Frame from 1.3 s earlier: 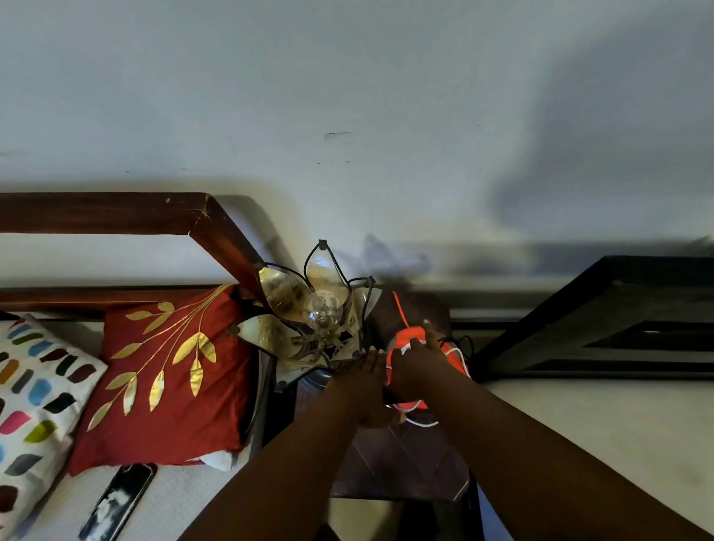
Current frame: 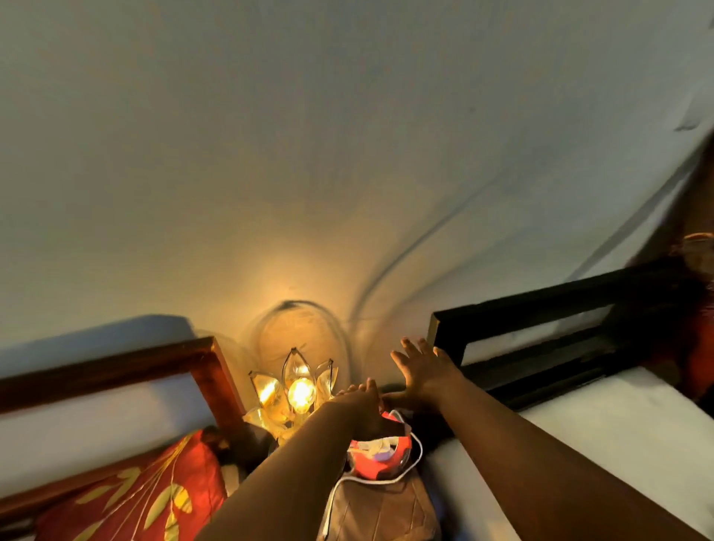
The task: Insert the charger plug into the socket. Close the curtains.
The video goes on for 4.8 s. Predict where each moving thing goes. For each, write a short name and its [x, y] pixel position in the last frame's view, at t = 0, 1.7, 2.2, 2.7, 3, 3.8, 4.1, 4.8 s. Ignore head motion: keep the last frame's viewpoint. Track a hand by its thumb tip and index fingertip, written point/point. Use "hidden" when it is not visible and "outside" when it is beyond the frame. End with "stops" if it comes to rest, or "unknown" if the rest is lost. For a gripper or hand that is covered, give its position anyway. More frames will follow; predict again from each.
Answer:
left hand: [407, 421]/[376, 370] [478, 226]/[494, 203] unknown

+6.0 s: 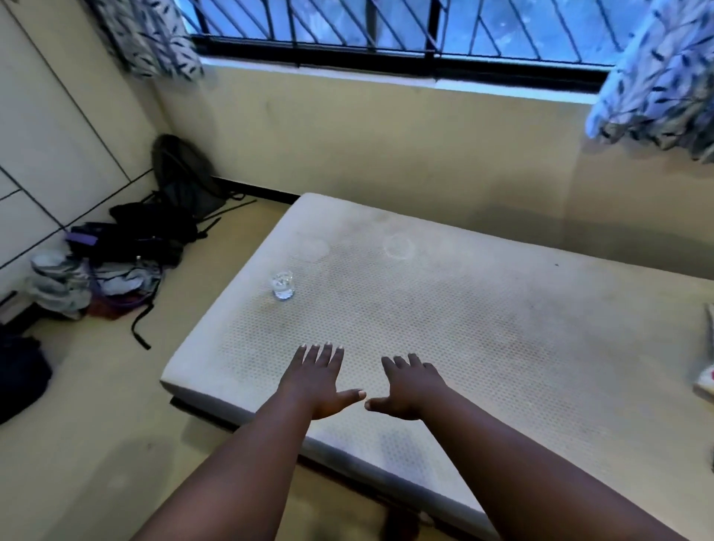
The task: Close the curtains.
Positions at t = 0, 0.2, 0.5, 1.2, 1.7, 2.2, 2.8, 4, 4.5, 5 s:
leaf-patterned curtain panel: [170, 39] [170, 39] [170, 39] [170, 39] [170, 39] [170, 39] [170, 39] outside outside outside
left hand: [358, 385]/[336, 338] [316, 346]/[293, 310] [255, 328]/[233, 300] [75, 248]/[64, 222] [18, 181]/[3, 154] outside [24, 1]/outside outside outside outside
right hand: [361, 398]/[381, 349] [323, 366]/[340, 321] [249, 347]/[265, 306] [90, 256]/[137, 231] [28, 181]/[68, 155] outside/[25, 82] [20, 1]/outside outside outside outside

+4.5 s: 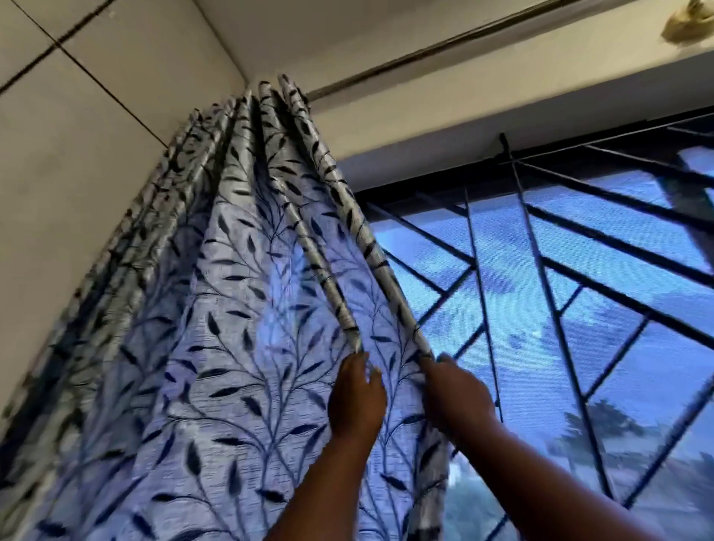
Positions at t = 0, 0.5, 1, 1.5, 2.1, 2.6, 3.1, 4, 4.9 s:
leaf-patterned curtain panel: [307, 323] [421, 306] [584, 253] [617, 269] [604, 277] [638, 279] outside [146, 208] [146, 208]
left hand: [376, 365]/[366, 351] [634, 346]/[617, 318] outside outside [704, 234]/[688, 199] [454, 352]/[426, 335] [577, 368]/[572, 348] [497, 336]/[396, 276] [32, 457]/[9, 421]
right hand: [433, 383]/[418, 368] [646, 343]/[630, 320] outside outside outside [611, 355]/[627, 348] outside [590, 328]/[676, 298] [55, 467]/[124, 422]

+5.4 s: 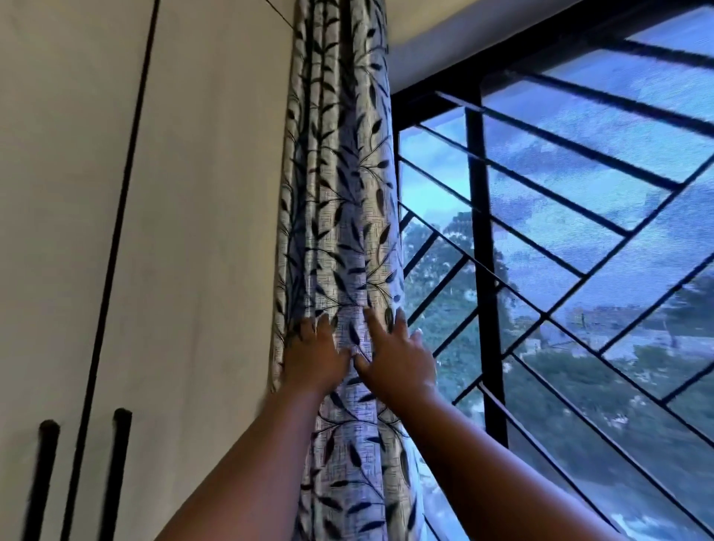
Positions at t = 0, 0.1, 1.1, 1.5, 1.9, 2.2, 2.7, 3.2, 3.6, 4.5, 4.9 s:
leaf-patterned curtain panel: [340, 262] [340, 267] [423, 204] [556, 177] [544, 159] [529, 126] [457, 157] [502, 156] [585, 154] [585, 154] hidden
left hand: [349, 346]/[320, 312] [347, 347]/[318, 314] [639, 268]/[637, 287] outside outside/[710, 71] outside/[686, 49] [659, 100]/[650, 73] outside outside unknown
right hand: [353, 352]/[368, 305] [358, 353]/[366, 307] outside outside outside outside [622, 59]/[608, 62] outside outside unknown

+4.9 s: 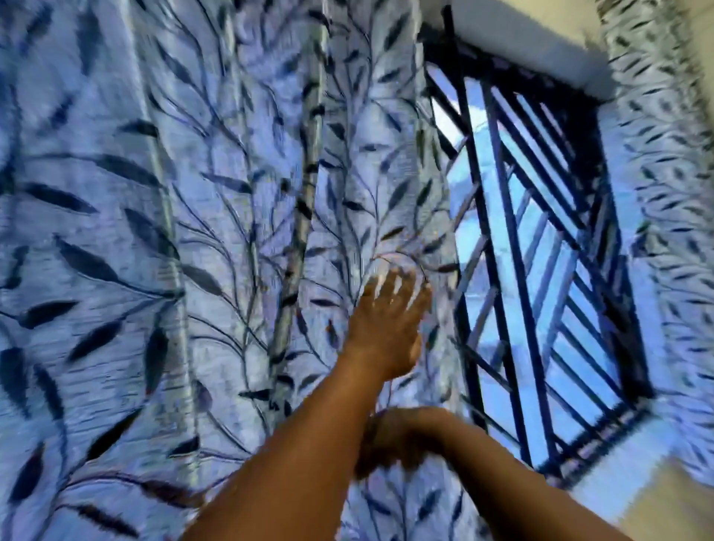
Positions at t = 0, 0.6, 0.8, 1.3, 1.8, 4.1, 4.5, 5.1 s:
leaf-patterned curtain panel: [669, 223] [669, 223] [669, 223] [669, 223] [669, 223] hidden [504, 158] [606, 193]
left hand: [415, 336]/[427, 287] [498, 412]/[458, 396] [552, 395]/[523, 379] [594, 385]/[582, 351] [637, 360]/[617, 332] unknown
right hand: [371, 458]/[370, 450] [544, 461]/[546, 445] [570, 456]/[571, 437] [610, 406]/[611, 384] [650, 375]/[660, 355] unknown

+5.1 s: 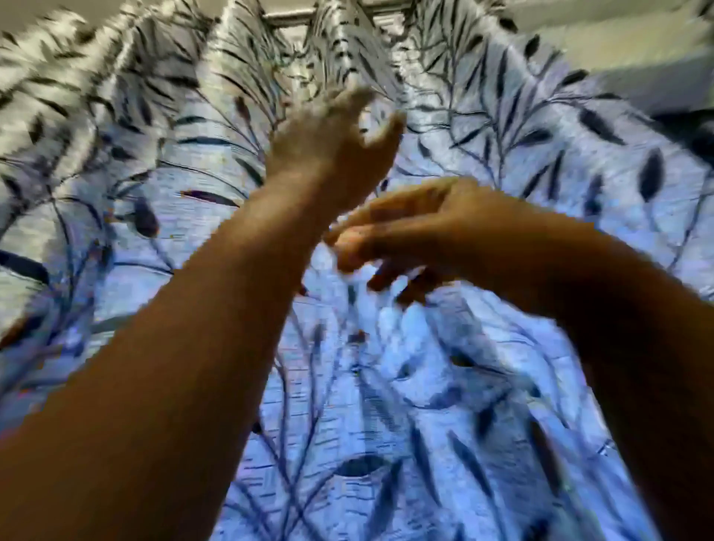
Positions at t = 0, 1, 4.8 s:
left hand: [402, 107]/[373, 92] [684, 175]/[626, 131] outside
right hand: [331, 260]/[326, 270] [661, 342]/[652, 352] outside

